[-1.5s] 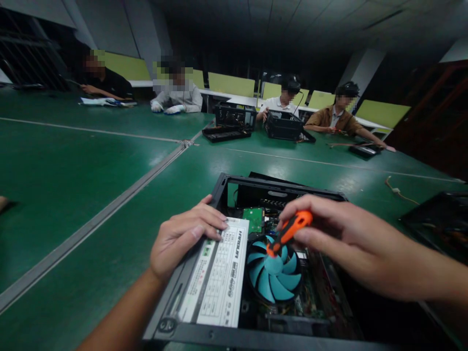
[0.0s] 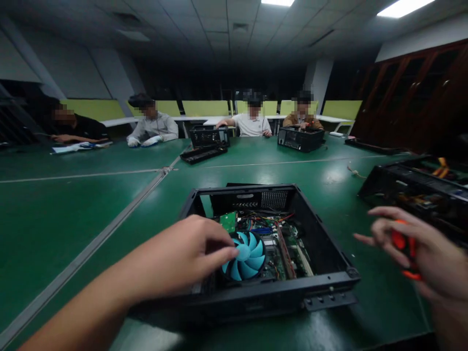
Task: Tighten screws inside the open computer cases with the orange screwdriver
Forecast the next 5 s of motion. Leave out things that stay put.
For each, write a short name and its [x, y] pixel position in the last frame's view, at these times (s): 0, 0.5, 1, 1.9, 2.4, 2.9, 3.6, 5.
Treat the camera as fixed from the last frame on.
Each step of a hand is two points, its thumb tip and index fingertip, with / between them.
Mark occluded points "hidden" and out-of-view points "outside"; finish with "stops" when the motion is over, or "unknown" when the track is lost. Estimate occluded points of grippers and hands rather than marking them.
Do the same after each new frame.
orange and black screwdriver: [406, 253] [344, 316] [301, 269] [263, 227] [257, 228] [262, 229] [257, 227] [256, 230]
black computer case with teal fan: [252, 252] [233, 254] [68, 242] [66, 224] stops
left hand: [237, 247]/[224, 251] [245, 249]/[235, 253] [172, 222]/[152, 223] [255, 247]/[254, 229] [245, 236]/[245, 240] [249, 233]/[247, 235] stops
right hand: [390, 214]/[372, 211] [305, 251]/[295, 226] unknown

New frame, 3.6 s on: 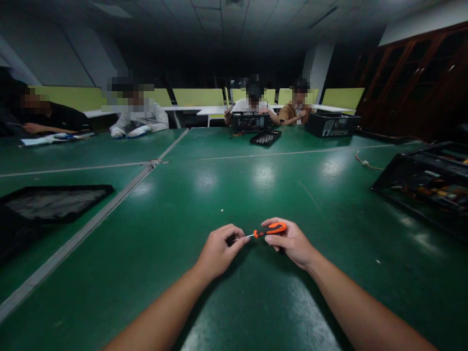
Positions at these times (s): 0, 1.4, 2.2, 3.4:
orange and black screwdriver: [261, 232] [260, 237] [260, 239] [260, 242]
right hand: [264, 242]/[262, 228] [265, 246]/[261, 228] [265, 247]/[261, 230] [264, 251]/[262, 239]

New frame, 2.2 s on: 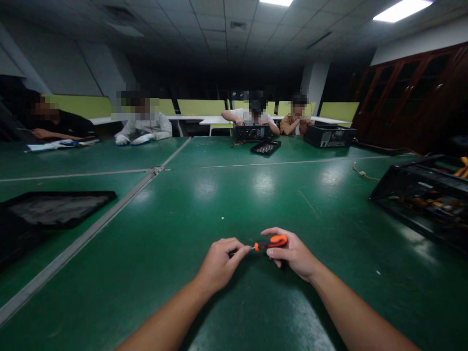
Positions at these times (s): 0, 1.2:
right hand: [267, 253]/[263, 236] [266, 257]/[264, 245]

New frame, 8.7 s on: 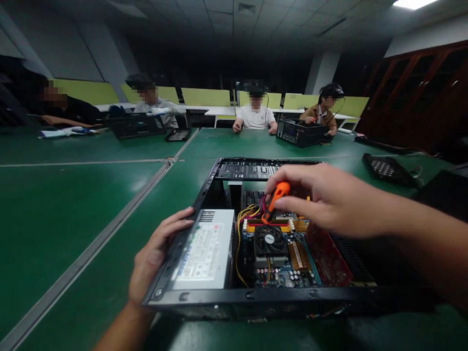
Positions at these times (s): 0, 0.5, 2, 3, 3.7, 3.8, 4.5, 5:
orange and black screwdriver: [273, 204] [249, 235] [446, 313] [256, 252] [318, 264] [317, 263] [312, 265] [302, 249]
black computer case with black fan and orange cables: [282, 239] [282, 239] [312, 262] [97, 244] [97, 235] stops
right hand: [281, 203]/[273, 198] [247, 237]/[247, 233] [403, 237]/[380, 232] [233, 228]/[227, 205] [306, 240]/[306, 250] [306, 239]/[306, 250] [302, 242]/[297, 249] [307, 221]/[299, 229]

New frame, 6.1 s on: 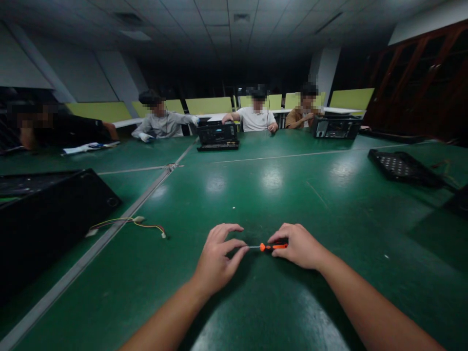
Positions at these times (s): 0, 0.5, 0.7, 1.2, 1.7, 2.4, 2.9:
left hand: [245, 248]/[247, 248] [246, 252]/[249, 253] [244, 248]/[247, 249] [247, 254]/[250, 256] [249, 253]/[252, 256] [246, 244]/[248, 245] [247, 246]/[249, 246]
right hand: [275, 251]/[269, 242] [277, 245]/[271, 238] [275, 251]/[269, 245] [277, 248]/[266, 236] [277, 246]/[267, 232] [275, 251]/[269, 241] [276, 252]/[268, 241]

